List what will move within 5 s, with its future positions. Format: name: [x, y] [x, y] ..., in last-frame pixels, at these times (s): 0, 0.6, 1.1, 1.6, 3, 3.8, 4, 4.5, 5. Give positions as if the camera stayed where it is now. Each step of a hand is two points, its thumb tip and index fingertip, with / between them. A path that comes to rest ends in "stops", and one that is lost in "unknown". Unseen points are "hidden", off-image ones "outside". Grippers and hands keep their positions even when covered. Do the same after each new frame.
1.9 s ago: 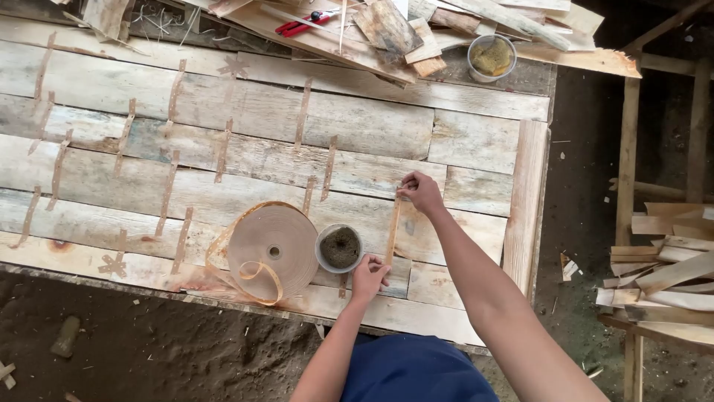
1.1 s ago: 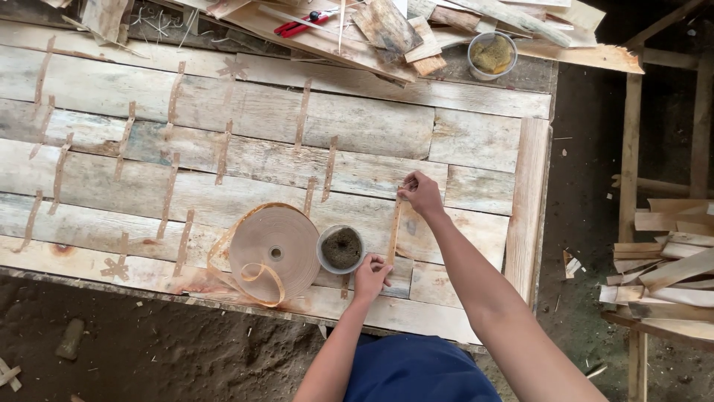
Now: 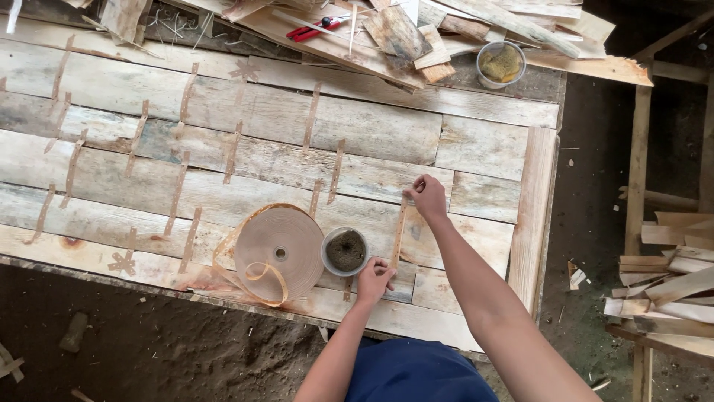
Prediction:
left hand: [394, 273]/[387, 269] [395, 273]/[387, 269] [395, 273]/[387, 269] [394, 273]/[387, 269] [386, 278]/[385, 271] [381, 281]/[381, 257] [381, 281]/[381, 257] [387, 289]/[391, 268] [395, 287]/[397, 259]
right hand: [404, 193]/[414, 188] [400, 203]/[416, 207] [396, 211]/[411, 218] [396, 221]/[410, 229] [390, 246]/[406, 253] [389, 260]/[403, 263] [388, 265]/[403, 267] [395, 274]/[402, 278] [393, 255]/[391, 236]

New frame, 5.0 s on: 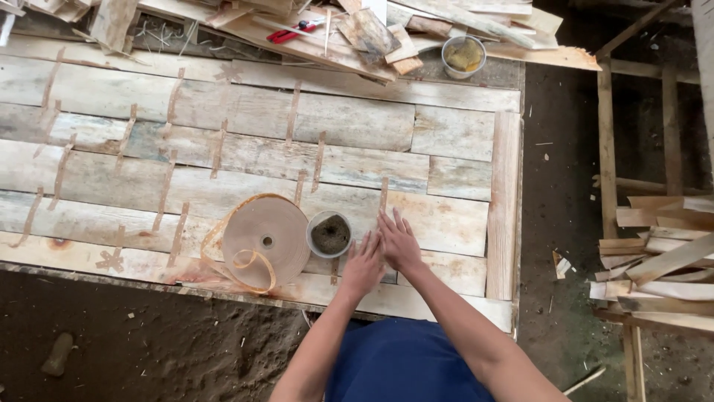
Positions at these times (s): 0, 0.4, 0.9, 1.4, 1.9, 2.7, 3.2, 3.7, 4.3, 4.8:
brown paper tape strip: [382, 208] [386, 189] [382, 212] [384, 199] [384, 204] [383, 205] [382, 212] [384, 199] [384, 207] [381, 214]
left hand: [383, 266]/[383, 238] [386, 266]/[384, 233] [386, 264]/[384, 233] [387, 266]/[384, 234] [387, 267]/[383, 239] [388, 266]/[384, 236] [387, 267]/[384, 235] [385, 266]/[384, 237] [383, 267]/[383, 243] [373, 292]/[372, 286]
right hand: [380, 235]/[377, 218] [379, 219]/[382, 201] [375, 194]/[384, 174] [374, 213]/[383, 192] [378, 237]/[380, 219] [376, 218]/[385, 197] [374, 200]/[384, 183] [377, 229]/[382, 211] [378, 245]/[381, 228] [379, 244]/[382, 226]

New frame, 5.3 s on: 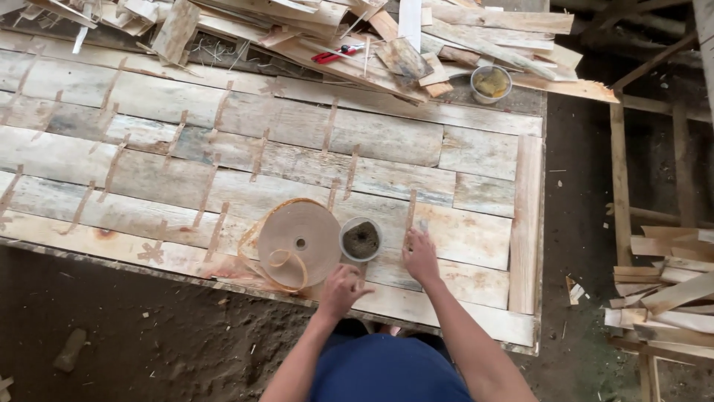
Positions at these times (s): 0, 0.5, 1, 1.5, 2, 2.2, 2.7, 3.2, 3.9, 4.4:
brown paper tape strip: hidden hidden hidden hidden [330, 214] [334, 208] [337, 215] [335, 211] [346, 209] [343, 209]
left hand: [372, 288]/[355, 291] [283, 257]/[277, 242] [286, 243]/[294, 222] [290, 217]/[285, 196] [324, 247]/[320, 219] [324, 243]/[321, 213] [326, 235]/[323, 202] [310, 226]/[312, 196] [330, 227]/[336, 199] [325, 224]/[332, 196]
right hand: [401, 248]/[407, 233] [379, 227]/[382, 228] [285, 252]/[299, 228] [321, 238]/[310, 243] [338, 207]/[326, 220] [346, 203]/[331, 210] [351, 194]/[335, 193] [364, 189]/[353, 189] [363, 188]/[349, 194] [360, 191]/[351, 195]

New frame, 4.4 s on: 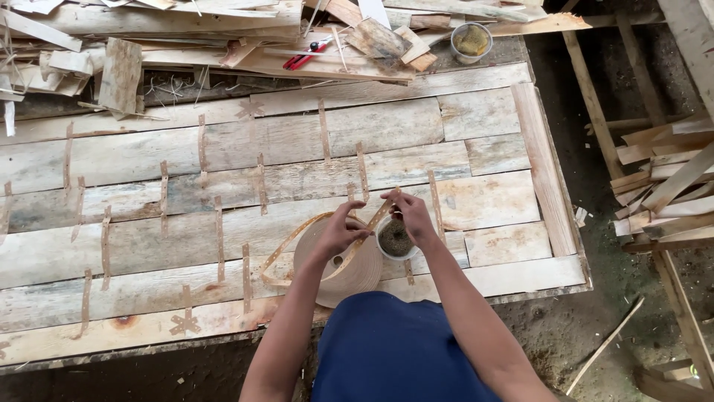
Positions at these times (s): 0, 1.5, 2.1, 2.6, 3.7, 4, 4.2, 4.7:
left hand: [368, 234]/[364, 203] [372, 232]/[366, 202] [370, 232]/[362, 201] [369, 232]/[360, 201] [360, 222]/[354, 196] [356, 219]/[348, 196] [362, 222]/[354, 197] [364, 226]/[358, 201]
right hand: [393, 190]/[384, 196] [370, 218]/[372, 217] [378, 219]/[379, 210] [371, 216]/[375, 215] [371, 229]/[370, 222] [380, 224]/[380, 225] [379, 224]/[371, 210] [367, 214]/[367, 209]

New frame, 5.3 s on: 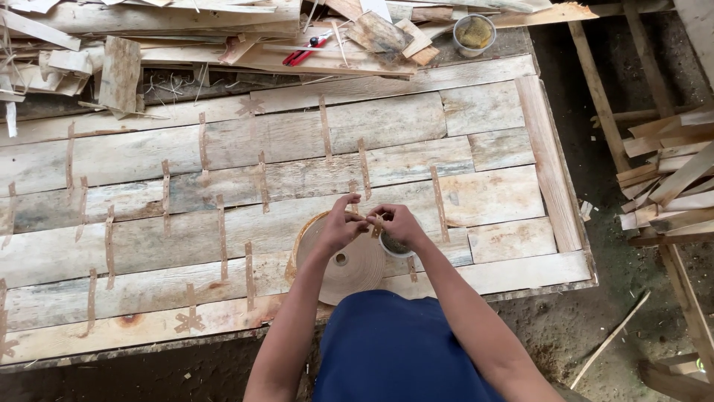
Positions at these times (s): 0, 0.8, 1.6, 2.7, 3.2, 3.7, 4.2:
brown paper tape strip: [376, 223] [372, 225] [385, 213] [375, 221] [385, 229] [357, 196] [372, 226]
left hand: [365, 222]/[359, 196] [362, 221]/[353, 188] [349, 221]/[349, 189] [369, 211]/[394, 193] [377, 221]/[394, 196] [334, 176]/[321, 152] [352, 215]/[361, 173]
right hand: [367, 218]/[367, 216] [367, 217]/[364, 216] [380, 200]/[377, 200] [372, 218]/[370, 215] [371, 226]/[372, 228] [367, 226]/[368, 232] [373, 222]/[369, 230]

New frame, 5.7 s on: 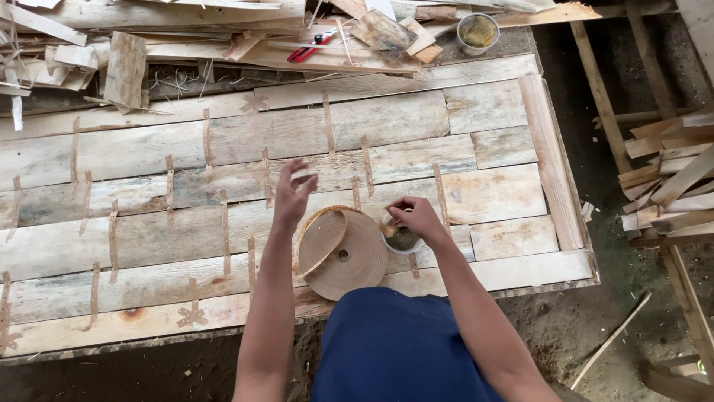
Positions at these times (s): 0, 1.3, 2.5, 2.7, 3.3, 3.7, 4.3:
left hand: [316, 178]/[302, 159] [325, 205]/[326, 191] [390, 254]/[404, 229] [379, 235]/[384, 203] [353, 221]/[354, 203] [358, 220]/[366, 208] [396, 246]/[404, 230]
right hand: [390, 210]/[389, 208] [401, 234]/[409, 230] [412, 230]/[414, 227] stops

